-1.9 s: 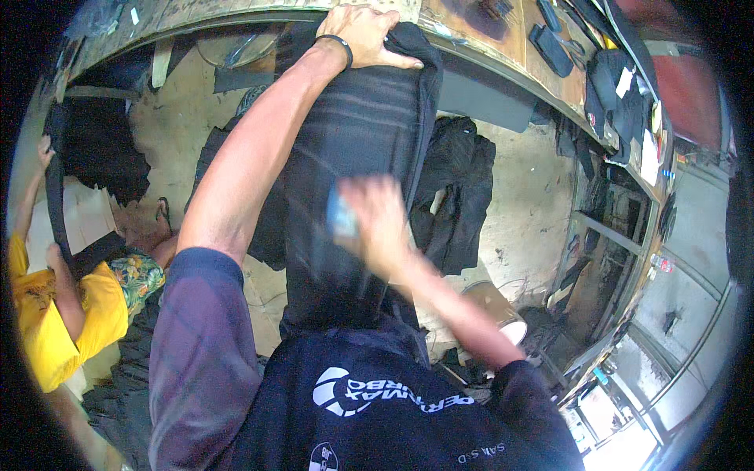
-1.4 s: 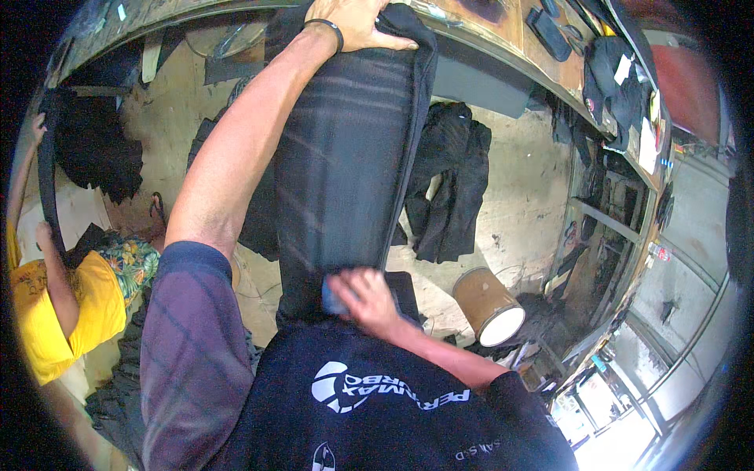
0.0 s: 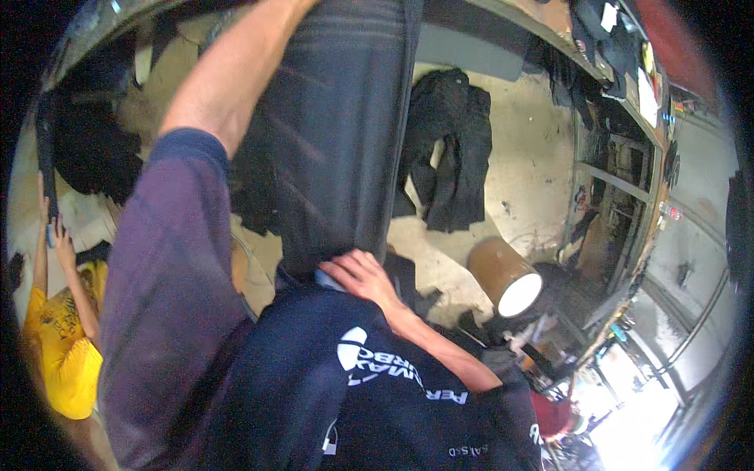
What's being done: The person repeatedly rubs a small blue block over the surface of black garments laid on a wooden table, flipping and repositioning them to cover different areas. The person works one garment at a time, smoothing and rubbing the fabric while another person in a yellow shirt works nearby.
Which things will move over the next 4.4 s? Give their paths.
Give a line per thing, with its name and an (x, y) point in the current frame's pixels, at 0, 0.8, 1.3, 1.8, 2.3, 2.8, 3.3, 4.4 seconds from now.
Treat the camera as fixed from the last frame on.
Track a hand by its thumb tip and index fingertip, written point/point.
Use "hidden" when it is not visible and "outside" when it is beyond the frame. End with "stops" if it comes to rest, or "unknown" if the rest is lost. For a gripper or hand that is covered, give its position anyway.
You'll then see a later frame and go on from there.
small blue block: (329, 279) (367, 142) (416, 135) hidden hidden hidden (414, 155) (343, 59)
black trousers with embroidered logos: (338, 141) (324, 183) (338, 142) (322, 217) (327, 171) (328, 177) (338, 149) (337, 115)
left hand: outside (291, 293)/(290, 290) (300, 49)/(266, 38) (253, 223)/(248, 205) (257, 53)/(252, 72) (288, 250)/(283, 225) (374, 84)/(288, 23) outside
right hand: (341, 278)/(328, 250) (350, 136)/(376, 92) (383, 87)/(403, 75) (309, 267)/(312, 244) (320, 132)/(326, 81) (313, 141)/(313, 91) (412, 97)/(409, 79) (333, 93)/(346, 62)

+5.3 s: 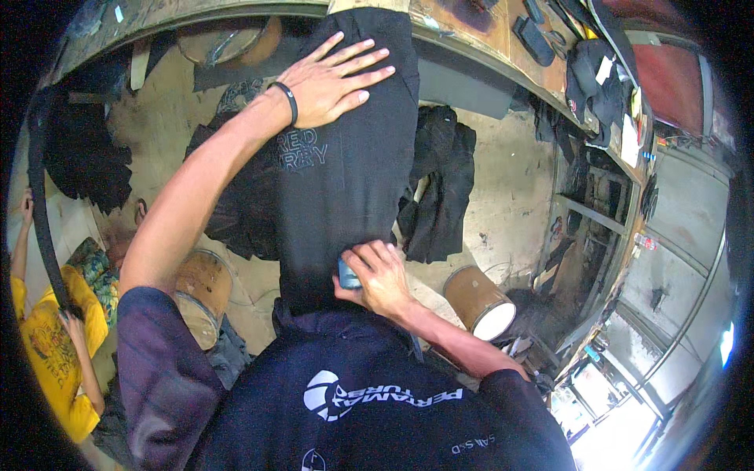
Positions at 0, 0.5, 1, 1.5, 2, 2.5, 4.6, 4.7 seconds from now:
small blue block: (349, 271) (356, 176) (357, 186) (334, 292) (364, 248) (349, 274) (326, 222) (327, 248)
black trousers with embroidered logos: (344, 171) (336, 179) (334, 187) (339, 184) (337, 197) (340, 179) (337, 176) (336, 183)
left hand: (362, 93)/(390, 69) (372, 111)/(393, 60) (374, 104)/(385, 50) (373, 102)/(384, 48) (357, 150)/(383, 104) (371, 121)/(399, 83) (390, 109)/(415, 71) (390, 107)/(414, 71)
right hand: (336, 268)/(342, 243) (344, 193)/(357, 163) (343, 230)/(356, 207) (322, 282)/(326, 260) (348, 249)/(356, 224) (338, 269)/(344, 245) (313, 256)/(325, 232) (316, 264)/(326, 240)

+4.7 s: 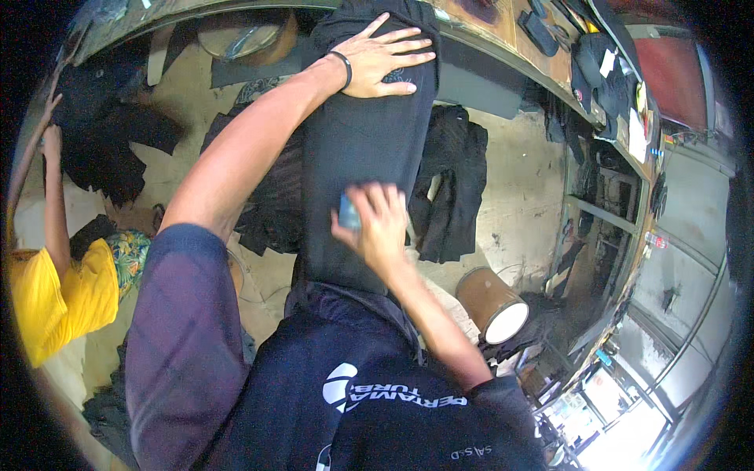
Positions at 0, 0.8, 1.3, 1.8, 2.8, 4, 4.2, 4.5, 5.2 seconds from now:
small blue block: (350, 212) (390, 316) (399, 239) (433, 107) (331, 277) (337, 163) (324, 286) (338, 291) (368, 323)
black trousers with embroidered logos: (359, 153) (355, 212) (357, 198) (358, 166) (365, 135) (369, 122) (362, 154) (359, 154) (341, 150)
left hand: (411, 84)/(431, 53) (306, 151)/(297, 142) (346, 210)/(315, 175) (404, 58)/(373, 7) (429, 12)/outside (429, 14)/outside (426, 11)/outside (424, 6)/outside (304, 67)/(295, 68)
right hand: (338, 229)/(350, 204) (379, 330)/(390, 320) (382, 248)/(397, 206) (399, 112)/(432, 94) (325, 268)/(320, 233) (327, 215)/(337, 177) (324, 283)/(317, 248) (340, 296)/(341, 273) (379, 311)/(378, 292)

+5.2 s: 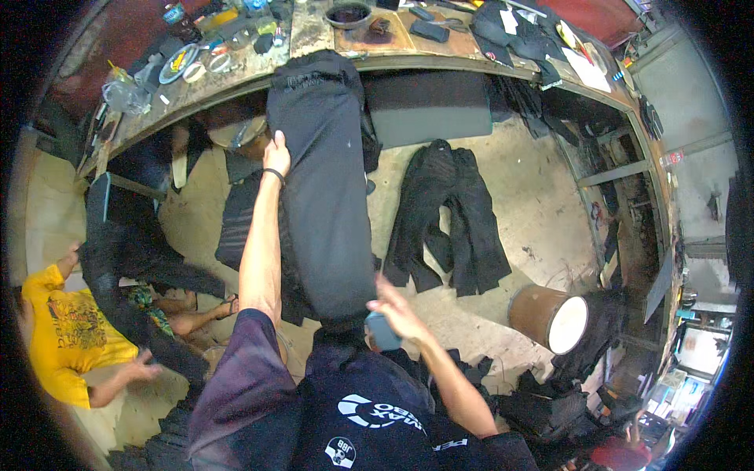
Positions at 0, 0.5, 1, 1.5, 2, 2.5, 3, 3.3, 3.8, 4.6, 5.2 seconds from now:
small blue block: (382, 331) (427, 330) (402, 294) (382, 223) (362, 152) (375, 179) (323, 171) (323, 120) (299, 200) (322, 209) (320, 267)
black trousers with embroidered logos: (328, 188) (332, 218) (339, 220) (329, 235) (327, 178) (328, 188) (326, 156) (321, 170) (332, 161) (336, 164) (331, 171)
left hand: (278, 127)/(277, 135) (299, 261)/(306, 268) (297, 222)/(291, 220) (310, 272)/(301, 243) (326, 210)/(289, 191) (327, 176)/(321, 137) (367, 114)/(354, 93) (374, 109)/(350, 98) (378, 102)/(352, 95) (376, 96)/(351, 91) (353, 90)/(325, 86)
right hand: (387, 312)/(386, 299) (409, 328)/(420, 311) (375, 268)/(381, 271) (340, 277)/(339, 239) (326, 132)/(336, 108) (356, 146)/(372, 127) (314, 185)/(309, 146) (313, 144)/(319, 115) (300, 212)/(297, 176) (313, 230)/(314, 201) (309, 278)/(314, 238)

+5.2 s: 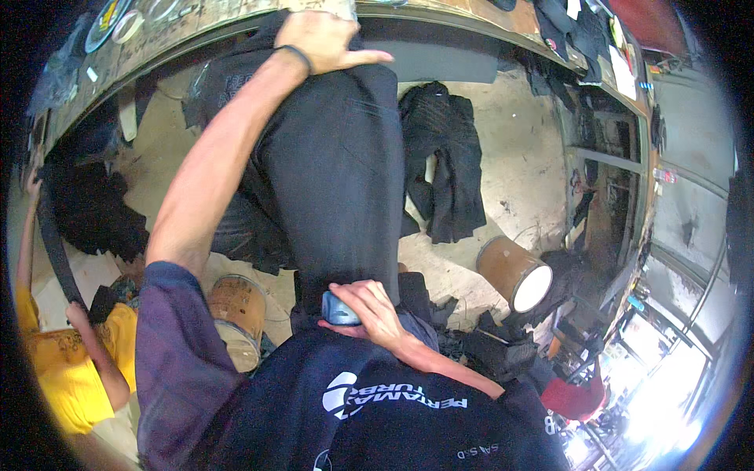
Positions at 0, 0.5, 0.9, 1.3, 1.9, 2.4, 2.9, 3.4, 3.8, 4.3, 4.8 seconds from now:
small blue block: (341, 309) (345, 280) (408, 131) (375, 108) (373, 72) (318, 209) (328, 182) (342, 263) (335, 174) (319, 275) (384, 104)
black trousers with embroidered logos: (339, 177) (332, 170) (334, 175) (326, 186) (328, 173) (335, 151) (332, 144) (336, 158) (336, 136) (347, 161) (329, 187)
left hand: (380, 60)/(332, 41) (315, 107)/(297, 56) (371, 63)/(356, 21) (352, 313)/(323, 287) (360, 109)/(326, 45) (387, 94)/(346, 68) (388, 71)/(345, 62) (380, 62)/(343, 55) (411, 56)/(370, 50) (420, 48)/(384, 48) (363, 89)/(340, 37)
right hand: (325, 314)/(330, 278) (335, 303)/(339, 267) (369, 149)/(412, 114) (348, 117)/(385, 84) (355, 86)/(391, 55) (313, 228)/(311, 192) (325, 243)/(323, 200) (342, 264)/(333, 223) (328, 247)/(328, 210) (320, 282)/(316, 243) (360, 107)/(396, 74)

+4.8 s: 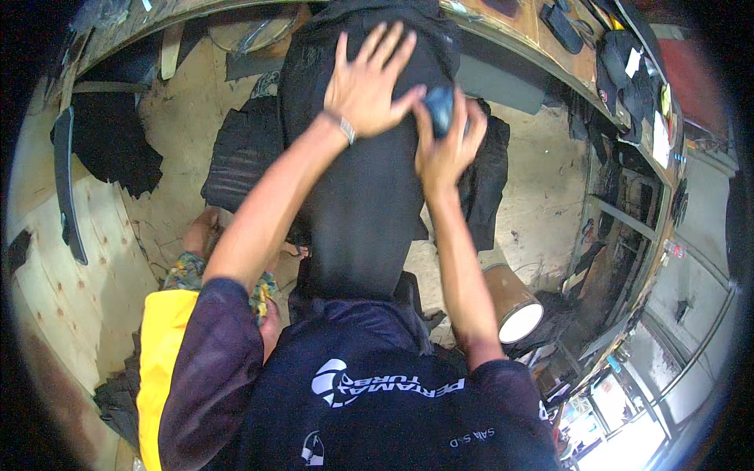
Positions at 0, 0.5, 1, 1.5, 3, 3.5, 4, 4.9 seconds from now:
small blue block: (438, 111) (337, 240) (338, 297) (386, 201) (385, 339) (376, 314) (390, 314) hidden
black trousers with embroidered logos: (363, 177) (377, 146) (377, 154) (378, 152) (358, 204) (362, 240) (371, 199) (356, 226)
left hand: (421, 90)/(412, 34) (446, 32)/(408, 26) (449, 11)/(409, 7) (447, 11)/(403, 6) (312, 259)/(306, 237) (403, 168)/(388, 128) (443, 119)/(420, 102) (310, 180)/(296, 183)
right hand: (414, 107)/(458, 86) (329, 242)/(337, 204) (337, 292)/(332, 255) (359, 261)/(368, 226) (369, 334)/(373, 327) (378, 300)/(379, 292) (382, 300)/(386, 297) (355, 271)/(369, 227)

